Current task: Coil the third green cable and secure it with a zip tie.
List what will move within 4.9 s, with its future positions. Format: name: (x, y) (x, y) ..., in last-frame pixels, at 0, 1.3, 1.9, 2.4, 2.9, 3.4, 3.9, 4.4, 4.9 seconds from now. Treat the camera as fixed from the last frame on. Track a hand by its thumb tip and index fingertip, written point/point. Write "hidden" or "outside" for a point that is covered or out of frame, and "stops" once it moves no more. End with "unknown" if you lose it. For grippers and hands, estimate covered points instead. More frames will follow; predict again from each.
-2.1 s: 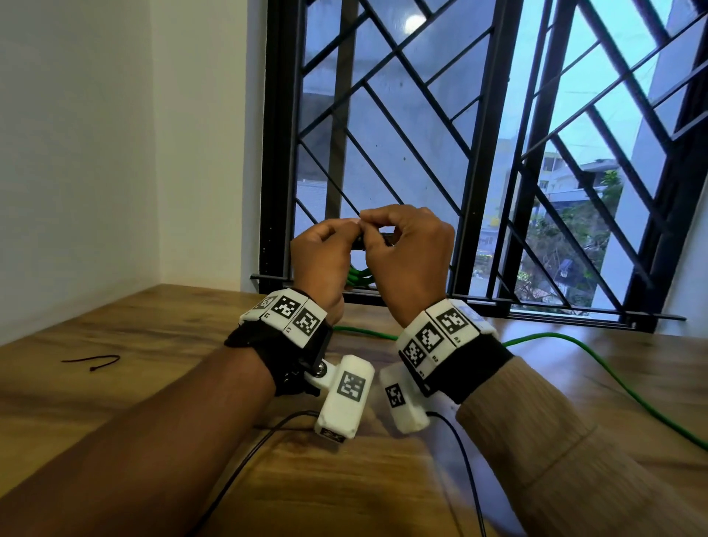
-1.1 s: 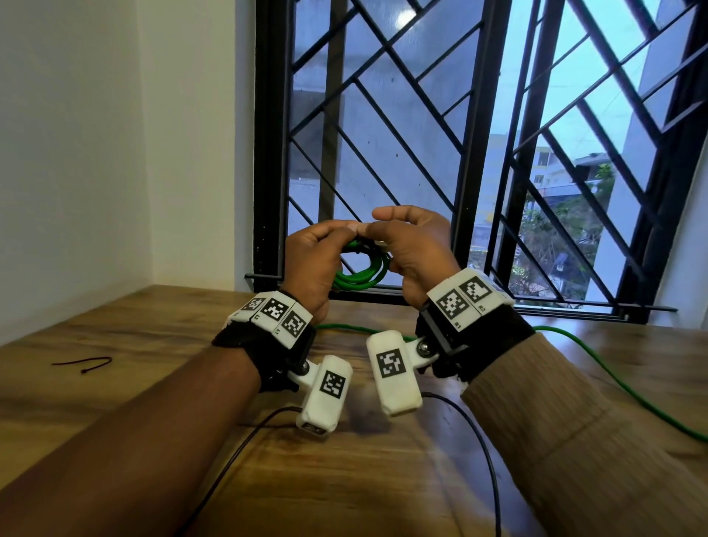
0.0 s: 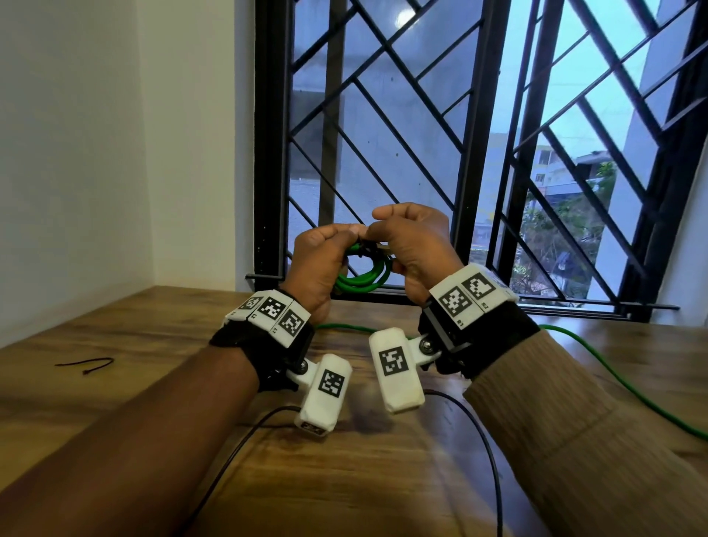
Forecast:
black zip tie: (364, 242) (365, 244) (380, 243) (379, 244) (382, 250) (383, 250) (385, 251) (389, 255) (377, 247)
left hand: (355, 232)/(365, 232) (351, 234)/(361, 233) (376, 235)/(363, 229) (369, 255)/(367, 233) (365, 244)/(364, 231) (367, 242)/(364, 228) (364, 236)/(358, 226) (366, 239)/(359, 230) (372, 249)/(364, 240)
right hand: (363, 232)/(373, 214) (360, 235)/(371, 222) (373, 235)/(379, 218) (373, 232)/(383, 220) (373, 237)/(374, 226) (373, 234)/(372, 225) (370, 227)/(372, 229) (369, 229)/(371, 233) (376, 237)/(377, 241)

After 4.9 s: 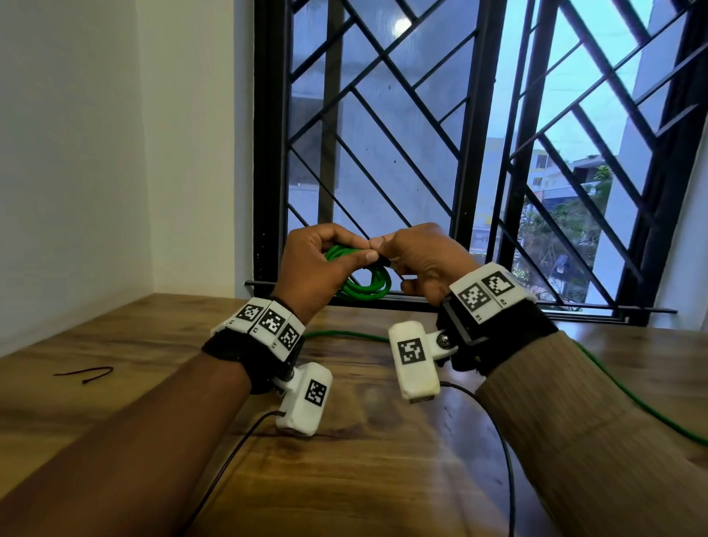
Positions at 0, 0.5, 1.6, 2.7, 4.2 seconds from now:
left hand: (371, 257)/(363, 247) (366, 251)/(360, 238) (371, 258)/(366, 251) (364, 267)/(361, 252) (374, 277)/(364, 247)
right hand: (375, 245)/(375, 248) (368, 238)/(365, 250) (375, 242)/(377, 253) (364, 228)/(361, 228) (370, 254)/(373, 256)

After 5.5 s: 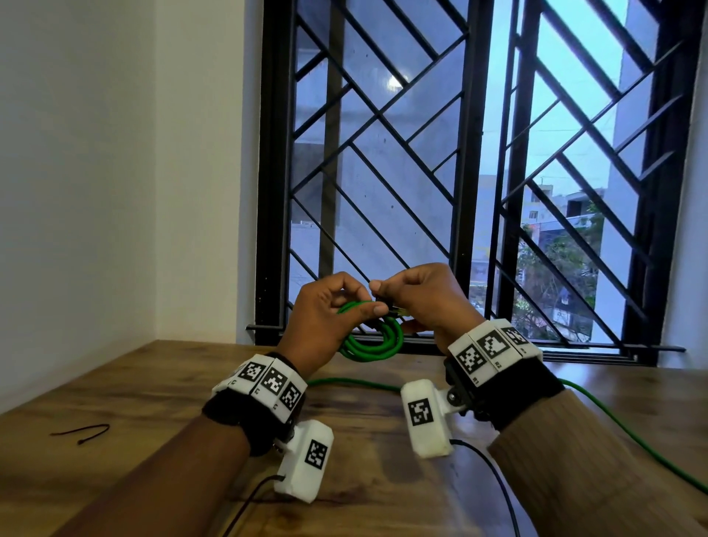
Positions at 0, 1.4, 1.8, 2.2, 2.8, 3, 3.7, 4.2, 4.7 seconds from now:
green cable with black plugs: (371, 332) (350, 323) (347, 322) (340, 320) (341, 325) (340, 323) (340, 323) (353, 320) (365, 318)
black zip tie: (376, 299) (354, 292) (351, 288) (347, 287) (341, 285) (338, 283) (341, 275) (353, 278) (359, 287)
left hand: (378, 310)/(364, 306) (348, 280)/(356, 287) (351, 276)/(358, 289) (353, 282)/(353, 289) (348, 291)/(354, 291) (345, 290)/(349, 290) (344, 282)/(347, 279) (349, 282)/(356, 281) (356, 288)/(363, 287)
right hand: (370, 281)/(379, 297) (340, 307)/(356, 308) (344, 306)/(349, 306) (343, 308)/(346, 309) (346, 306)/(348, 306) (343, 306)/(343, 306) (341, 297)/(337, 295) (347, 281)/(353, 285) (358, 290)/(361, 294)

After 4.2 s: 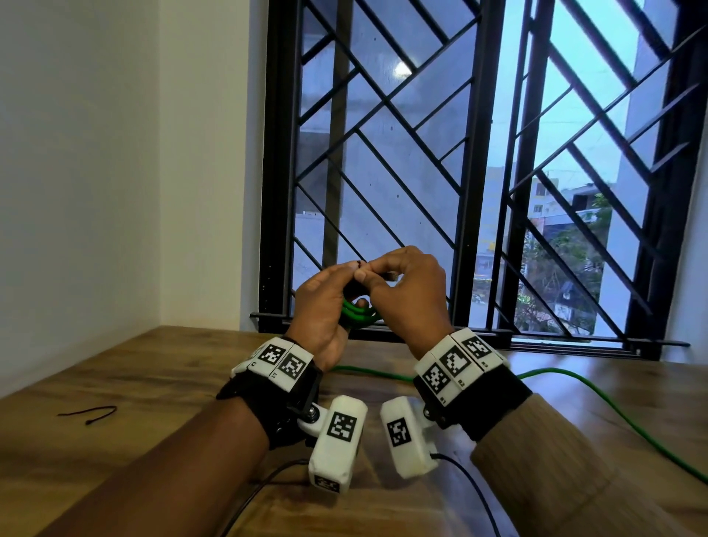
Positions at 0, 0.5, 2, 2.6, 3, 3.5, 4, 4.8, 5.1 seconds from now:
green cable with black plugs: (358, 308) (371, 306) (359, 315) (355, 292) (362, 290) (351, 304) (363, 299) (363, 307) (364, 309)
left hand: (356, 269)/(362, 269) (363, 275)/(369, 275) (360, 277)/(369, 280) (347, 277)/(360, 271) (343, 273)/(358, 272) (336, 271)/(344, 272) (341, 270)/(353, 277) (349, 278)/(356, 277) (355, 280)/(361, 277)
right hand: (354, 268)/(360, 272) (365, 278)/(368, 281) (358, 282)/(364, 288) (359, 285)/(360, 284) (354, 278)/(356, 279) (348, 288)/(349, 290) (352, 288)/(357, 287) (356, 295)/(354, 288) (367, 293)/(362, 285)

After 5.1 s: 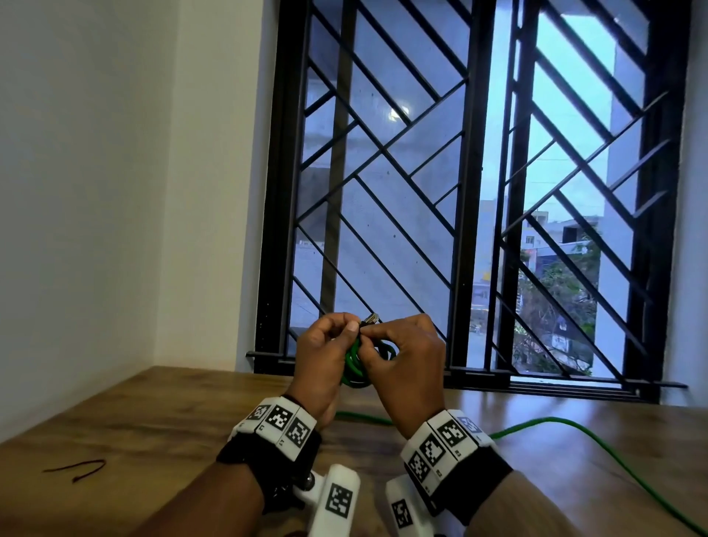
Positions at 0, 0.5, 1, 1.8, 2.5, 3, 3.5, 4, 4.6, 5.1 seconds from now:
green cable with black plugs: (363, 358) (362, 357) (361, 393) (370, 379) (371, 360) (364, 366) (373, 365) (376, 380) (395, 392) (396, 393)
black zip tie: hidden hidden hidden (372, 341) (332, 339) (323, 339) hidden hidden hidden hidden
left hand: (354, 327)/(359, 324) (354, 325)/(360, 322) (362, 348)/(374, 343) (372, 353)/(367, 344) (375, 355)/(366, 322) (353, 337)/(361, 326) (358, 360)/(373, 339) (370, 328)/(367, 350) (354, 371)/(362, 382) (382, 438)/(404, 414)
right hand: (366, 342)/(361, 334) (368, 339)/(365, 333) (367, 337)/(366, 325) (382, 338)/(376, 324) (387, 319)/(382, 332) (367, 356)/(362, 336) (372, 327)/(374, 341) (389, 339)/(382, 353) (403, 340)/(403, 364) (408, 330)/(415, 360)

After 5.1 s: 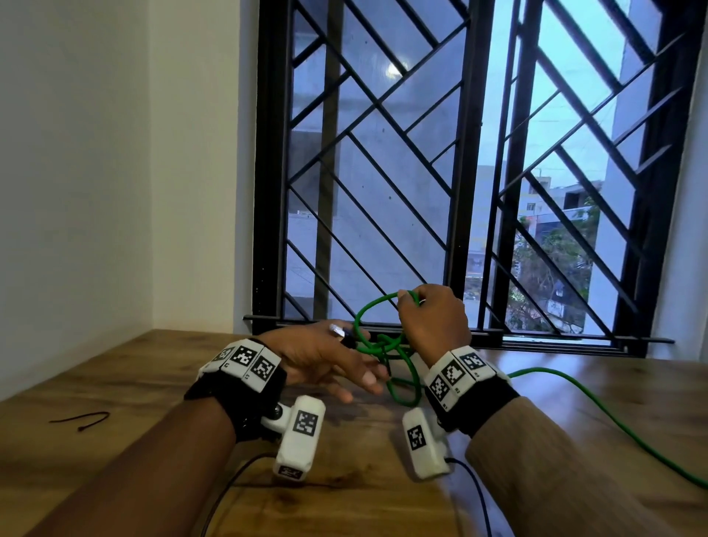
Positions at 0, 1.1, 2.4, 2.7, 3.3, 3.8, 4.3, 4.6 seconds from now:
green cable with black plugs: (387, 345) (380, 340) (373, 336) (400, 325) (515, 443) (626, 445) outside (572, 510)
left hand: (373, 385)/(394, 363) (376, 314)/(367, 325) (376, 289)/(372, 324) (392, 271)/(362, 315) (391, 142)/(471, 144) (418, 172)/(446, 176) (451, 90)/(515, 279) (344, 83)/(401, 105)
right hand: (400, 286)/(408, 315) (406, 300)/(410, 308) (381, 277)/(372, 252) (408, 261)/(397, 240) (431, 249)/(409, 267) (498, 295)/(573, 355) (575, 106)/(584, 259) (501, 295)/(534, 390)

